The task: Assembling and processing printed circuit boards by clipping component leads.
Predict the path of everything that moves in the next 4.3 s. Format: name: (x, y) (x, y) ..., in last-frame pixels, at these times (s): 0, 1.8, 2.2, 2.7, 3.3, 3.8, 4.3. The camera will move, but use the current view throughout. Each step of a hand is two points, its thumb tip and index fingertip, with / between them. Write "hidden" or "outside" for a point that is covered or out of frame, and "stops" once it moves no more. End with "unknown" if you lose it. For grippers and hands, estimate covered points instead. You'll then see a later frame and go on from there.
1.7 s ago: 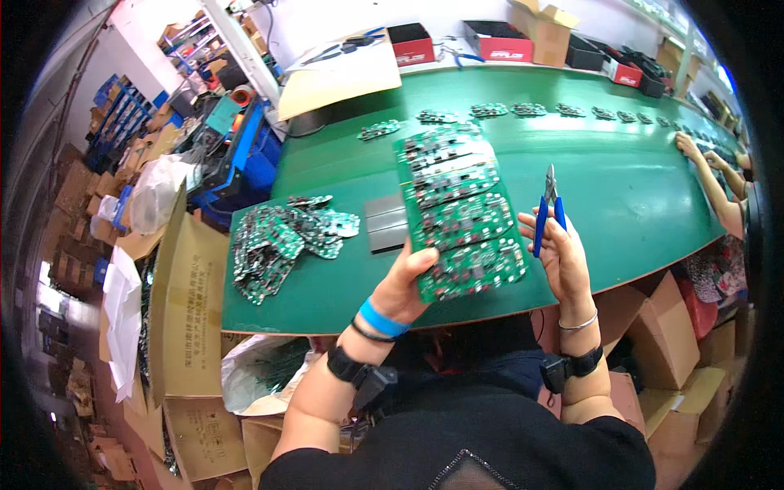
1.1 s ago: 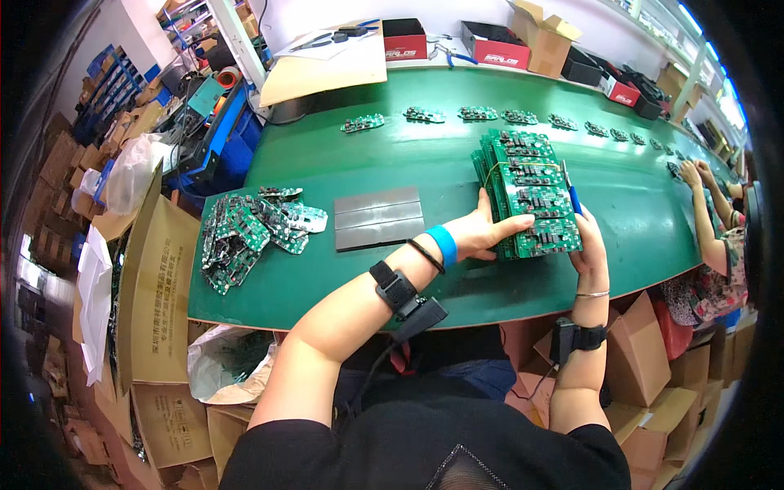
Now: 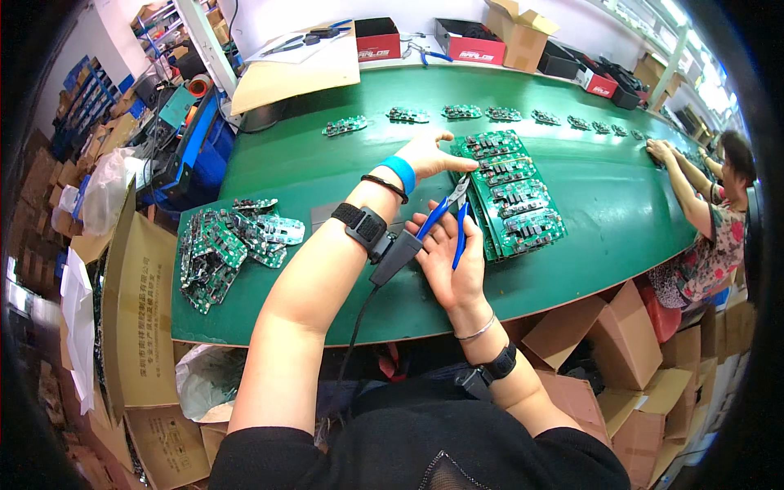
blue-handled flush cutters: (451, 214) hidden (457, 261) (472, 251) (458, 277) (444, 295) (440, 298)
yellow rubber band: (488, 163) (497, 159) (459, 125) hidden hidden hidden hidden
left hand: (474, 169)/(454, 136) (479, 144)/(473, 148) (437, 89)/(453, 103) (183, 329)/(184, 334) (368, 217)/(364, 212) (472, 216)/(540, 179) (481, 239)/(541, 202)

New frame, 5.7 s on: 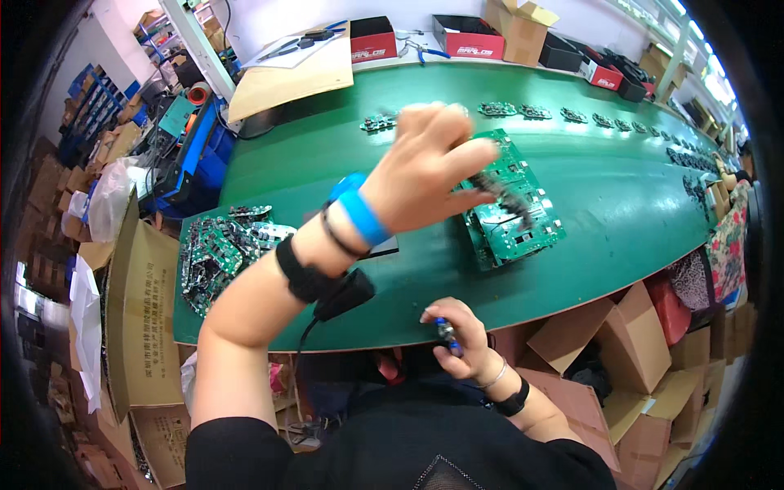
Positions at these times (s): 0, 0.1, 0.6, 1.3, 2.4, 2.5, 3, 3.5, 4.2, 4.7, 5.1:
blue-handled flush cutters: (448, 336) (482, 312) (428, 250) (361, 281) (358, 278) (359, 279) (361, 279) (361, 281) (363, 277) (370, 297) (383, 285)
green four-board circuit panel: (490, 186) (413, 227) (352, 291) (324, 310) hidden hidden (328, 321) (327, 321) (328, 323) (305, 327) (312, 314)
left hand: (480, 196)/(505, 156) (399, 239)/(405, 224) (339, 311)/(336, 311) (297, 305)/(306, 281) unknown
right hand: (436, 348)/(430, 309) (456, 336)/(458, 295) (404, 294)/(405, 254) (384, 296)/(364, 251) (395, 294)/(362, 248) (397, 295)/(362, 249) (399, 295)/(365, 251) (397, 295)/(365, 251) (396, 291)/(369, 254) (395, 315)/(377, 278) (402, 304)/(389, 263)

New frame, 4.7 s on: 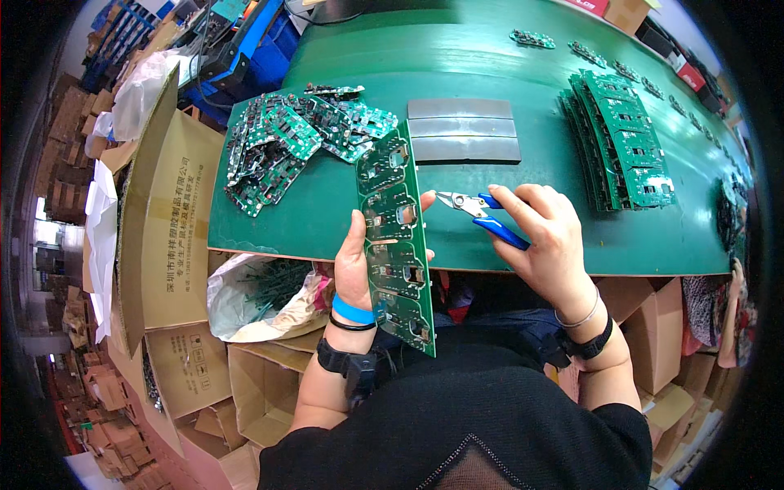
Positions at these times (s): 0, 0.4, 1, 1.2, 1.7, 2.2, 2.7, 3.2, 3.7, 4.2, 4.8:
blue-handled flush cutters: (480, 212) (506, 200) (460, 218) (461, 220) (462, 217) (477, 210) (508, 202) (457, 243) (456, 240) (477, 207) (476, 247)
green four-board circuit panel: (396, 236) (405, 222) (412, 221) (414, 222) (412, 221) (394, 234) (401, 214) (396, 208) (392, 207) (389, 228) (378, 194)
left hand: (349, 206)/(406, 186) (349, 202)/(398, 185) (367, 208)/(390, 190) (370, 209)/(389, 189) (367, 205)/(389, 188) (345, 207)/(393, 181) (341, 193)/(392, 173) (345, 186)/(377, 172) (342, 185)/(371, 169) (338, 199)/(388, 178) (324, 175)/(360, 153)
right hand: (502, 238)/(497, 190) (518, 227)/(521, 175) (489, 245)/(477, 185) (490, 247)/(479, 187) (489, 246)/(475, 187) (497, 233)/(493, 189) (512, 231)/(518, 179) (484, 265)/(469, 210) (483, 262)/(466, 211) (494, 230)/(492, 186) (498, 266)/(489, 212)

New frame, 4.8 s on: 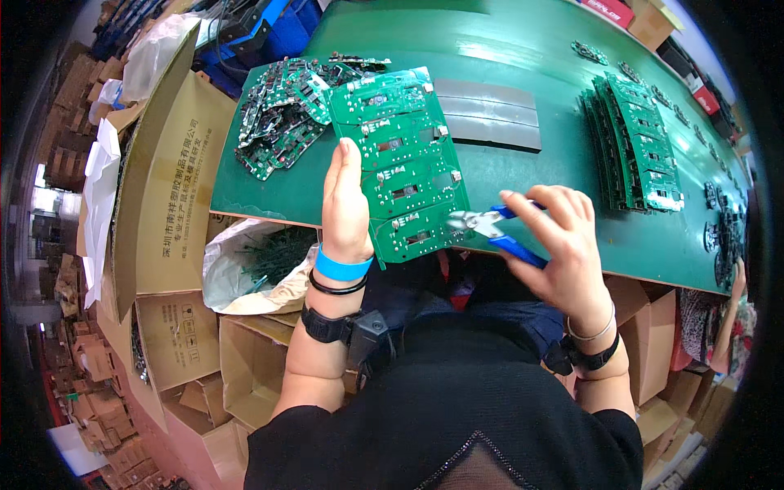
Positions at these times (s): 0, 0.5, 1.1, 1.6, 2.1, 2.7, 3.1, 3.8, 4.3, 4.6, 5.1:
blue-handled flush cutters: (494, 229) (470, 240) (465, 240) (470, 237) (488, 187) (549, 183) stops
green four-board circuit panel: (401, 165) (399, 161) (394, 160) (392, 163) (408, 205) (431, 214) (394, 232) (230, 322) (234, 254) (302, 117) (370, 64)
small green circuit board: hidden hidden hidden hidden hidden hidden hidden hidden hidden (361, 80) (504, 4)
left hand: (347, 140)/(386, 123) (344, 130)/(378, 112) (339, 128)/(375, 115) (333, 135)/(367, 116) (360, 168)/(422, 155) (390, 170)/(452, 168) (357, 195)/(416, 188) (201, 317)/(197, 289) (205, 247)/(209, 214) (250, 115)/(274, 79) (315, 50)/(353, 31)
right hand: (515, 249)/(513, 194) (495, 260)/(484, 205) (491, 262)/(482, 206) (497, 257)/(486, 205) (504, 213)/(508, 166) (514, 212)/(516, 176) (454, 209)/(451, 198) (243, 250)/(240, 252) (284, 125)/(282, 119) (360, 80)/(374, 74) outside

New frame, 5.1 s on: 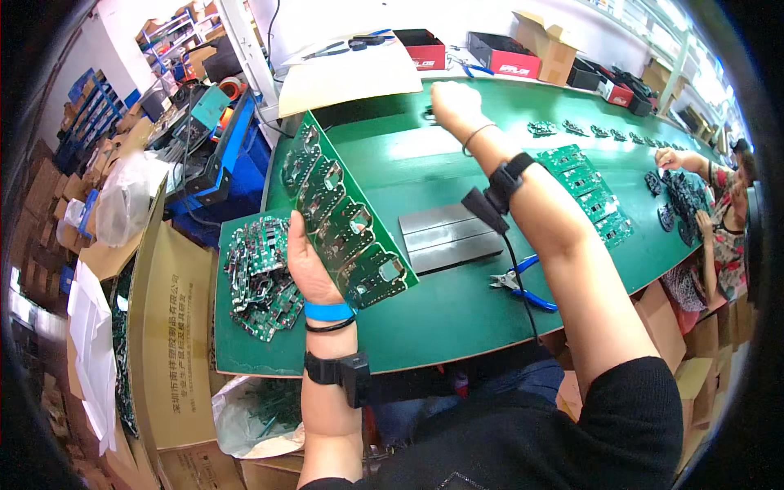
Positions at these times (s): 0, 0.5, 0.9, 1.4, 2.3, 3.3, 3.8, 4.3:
green four-board circuit panel: (343, 218) (300, 229) (299, 225) (320, 217) (449, 207) (445, 205) (425, 189) (417, 208)
small green circuit board: (436, 114) (488, 126) (516, 129) stops
small green circuit board: hidden (335, 213) (346, 210) (419, 112) (471, 127) stops
left hand: (290, 211)/(321, 188) (253, 236)/(275, 209) (251, 234)/(268, 204) (270, 225)/(285, 195) (441, 203)/(460, 174) (450, 196)/(435, 181) (422, 165)/(402, 175) (415, 180)/(403, 198)
right hand: (440, 98)/(440, 98) (484, 102)/(485, 105) (333, 220)/(329, 206) (431, 116)/(426, 114) (483, 200)/(479, 175) (475, 183)/(470, 163) (491, 193)/(500, 175) (501, 260)/(496, 222)

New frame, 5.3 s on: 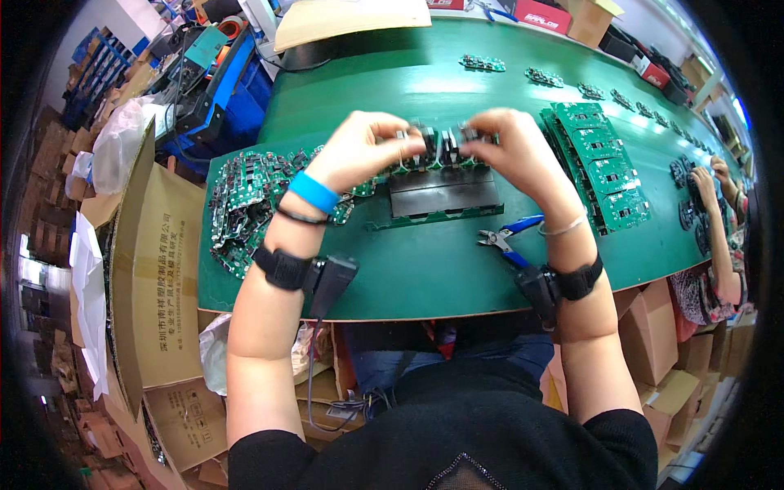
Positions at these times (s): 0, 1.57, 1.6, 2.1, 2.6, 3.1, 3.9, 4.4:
small green circuit board: hidden (323, 106) (322, 107) (360, 92) (448, 67) (418, 51) stops
small green circuit board: hidden (308, 96) (305, 97) (323, 99) (341, 108) (323, 100) (366, 82) (386, 74)
small green circuit board: hidden (284, 121) (282, 122) (302, 116) (318, 121) (311, 123) (289, 94) (308, 81)
small green circuit board: hidden (343, 154) (343, 155) (355, 153) (364, 162) (363, 160) (350, 158) hidden
thin green panel edge strip: hidden (424, 171) (429, 184) (444, 239) stops
left hand: (422, 147)/(418, 143) (319, 100)/(312, 89) (319, 100)/(313, 89) (320, 99)/(326, 92) (319, 106)/(339, 101) (301, 110)/(328, 102) (285, 111)/(286, 108) (311, 132)/(302, 124)
right hand: (464, 146)/(469, 135) (452, 170)/(450, 163) (455, 177)/(453, 169) (400, 82)/(399, 74) (463, 53)/(465, 57) (332, 98)/(331, 94) (319, 89)/(311, 86) (349, 57)/(345, 50)

